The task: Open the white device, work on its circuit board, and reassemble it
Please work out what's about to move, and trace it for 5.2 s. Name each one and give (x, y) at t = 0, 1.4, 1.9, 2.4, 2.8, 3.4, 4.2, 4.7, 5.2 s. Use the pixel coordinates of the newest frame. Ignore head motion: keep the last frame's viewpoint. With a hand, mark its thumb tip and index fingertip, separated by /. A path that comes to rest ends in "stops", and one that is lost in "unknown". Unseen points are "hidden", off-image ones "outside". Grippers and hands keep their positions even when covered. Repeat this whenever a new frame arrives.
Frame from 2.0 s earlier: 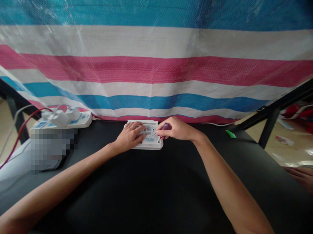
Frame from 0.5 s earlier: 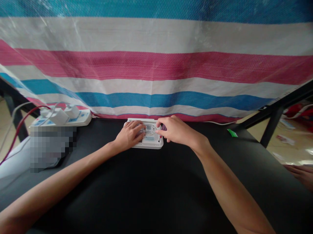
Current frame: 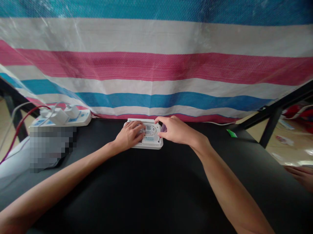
right hand: (159, 133)/(154, 127) (158, 134)/(150, 127) (157, 133)/(151, 126) (153, 129)/(151, 126) (151, 127)/(150, 127) (150, 127)/(148, 127) (149, 129)/(152, 131) (155, 137)/(157, 136) (158, 128)/(163, 131)

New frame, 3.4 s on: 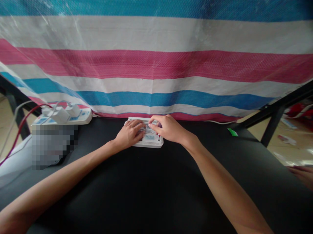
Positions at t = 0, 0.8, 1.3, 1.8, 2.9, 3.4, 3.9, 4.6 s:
right hand: (150, 125)/(149, 126) (150, 128)/(152, 130) (155, 135)/(157, 135) (159, 127)/(163, 130) (161, 132)/(159, 130) (161, 133)/(161, 134) (161, 133)/(161, 133) (157, 130)/(156, 131)

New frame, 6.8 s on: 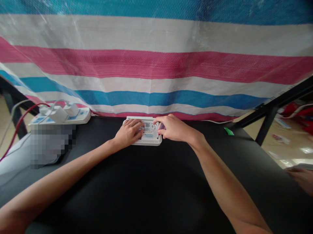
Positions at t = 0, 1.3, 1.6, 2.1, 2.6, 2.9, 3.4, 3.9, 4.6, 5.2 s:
right hand: (160, 131)/(153, 126) (155, 131)/(151, 127) (157, 132)/(154, 132) (156, 129)/(156, 130) (158, 131)/(151, 125) (154, 129)/(152, 122) (152, 127)/(152, 122) (153, 128)/(151, 125) (154, 127)/(147, 122) (151, 125)/(147, 122)

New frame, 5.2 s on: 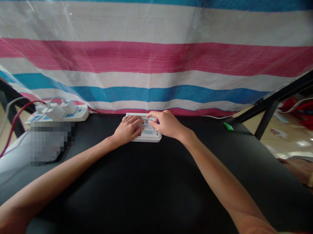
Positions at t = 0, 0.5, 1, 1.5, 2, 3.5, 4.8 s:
right hand: (150, 121)/(146, 118) (150, 121)/(146, 118) (156, 126)/(152, 123) (157, 125)/(156, 124) (158, 128)/(152, 124) (159, 128)/(153, 124) (154, 127)/(153, 125)

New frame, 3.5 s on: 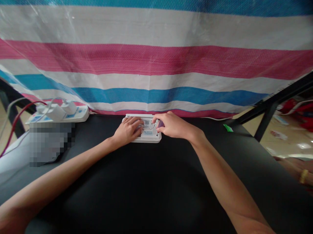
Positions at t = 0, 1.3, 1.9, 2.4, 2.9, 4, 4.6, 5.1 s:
right hand: (159, 129)/(153, 125) (154, 128)/(153, 127) (152, 128)/(153, 129) (152, 129)/(152, 129) (150, 129)/(151, 129) (147, 130)/(146, 128) (155, 129)/(150, 124) (154, 128)/(156, 127)

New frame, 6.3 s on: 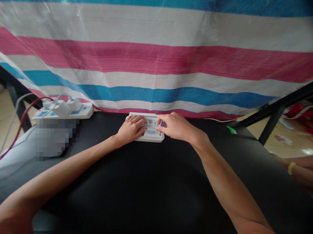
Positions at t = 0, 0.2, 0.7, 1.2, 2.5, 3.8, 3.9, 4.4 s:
purple-handled screwdriver: (163, 124) (163, 124) (164, 124) (164, 123) (165, 123) (165, 117) (165, 116) (166, 112)
left hand: (145, 126)/(146, 123) (145, 126)/(146, 123) (145, 126)/(146, 123) (145, 126)/(146, 123) (142, 141)/(148, 122) (122, 131)/(122, 131) (121, 130)/(121, 132) (135, 121)/(133, 123)
right hand: (158, 127)/(158, 126) (159, 127)/(158, 128) (160, 129)/(160, 130) (159, 127)/(162, 131) (161, 129)/(160, 127) (156, 123)/(156, 121) (156, 123)/(156, 122) (158, 113)/(157, 114)

